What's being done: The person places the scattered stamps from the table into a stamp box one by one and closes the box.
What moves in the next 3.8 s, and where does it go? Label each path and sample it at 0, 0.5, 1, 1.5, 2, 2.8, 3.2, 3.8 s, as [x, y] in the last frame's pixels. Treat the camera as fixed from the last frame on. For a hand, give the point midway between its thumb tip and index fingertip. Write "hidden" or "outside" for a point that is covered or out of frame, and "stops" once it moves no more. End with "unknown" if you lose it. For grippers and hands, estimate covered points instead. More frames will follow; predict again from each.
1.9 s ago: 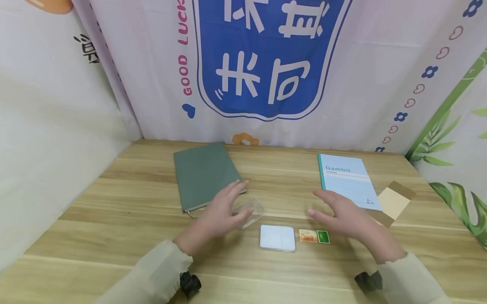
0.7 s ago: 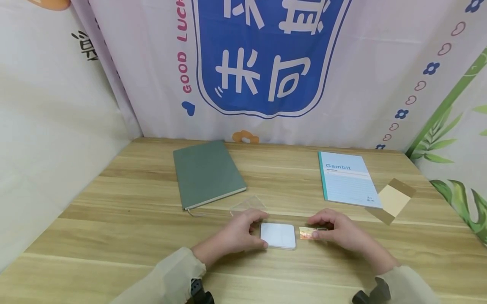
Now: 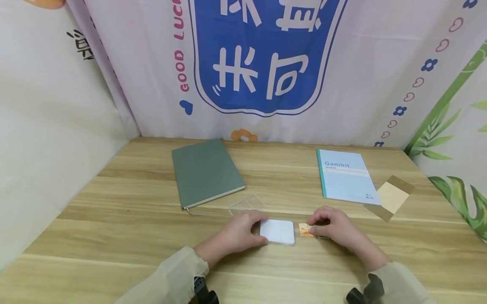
orange and yellow stamp: [307, 230] [306, 227] [305, 222] [298, 223] [286, 225] [272, 227] stops
right hand: [302, 226] [301, 224] [300, 218] [293, 218] [281, 219] [268, 223] stops

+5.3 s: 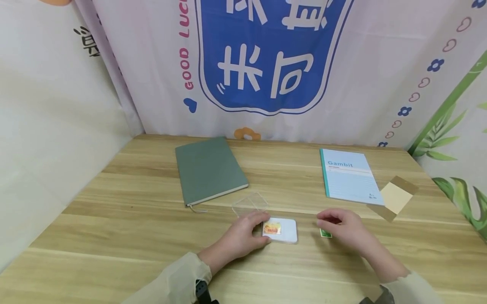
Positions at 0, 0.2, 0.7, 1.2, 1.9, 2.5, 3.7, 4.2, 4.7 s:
green stamp: [326, 232] [326, 232] [325, 230] [326, 230] [321, 229] [304, 228] [291, 229] stops
right hand: [309, 220] [317, 221] [318, 227] [319, 228] [315, 226] [298, 222] [282, 225] [282, 206] [257, 197]

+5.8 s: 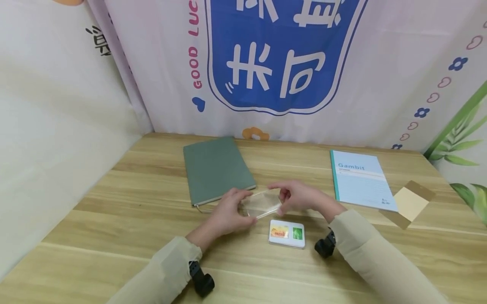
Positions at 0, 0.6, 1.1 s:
clear plastic box lid: [261, 204] [285, 222] [288, 232]
left hand: [249, 205] [265, 214] [269, 225]
right hand: [266, 199] [289, 219] [291, 231]

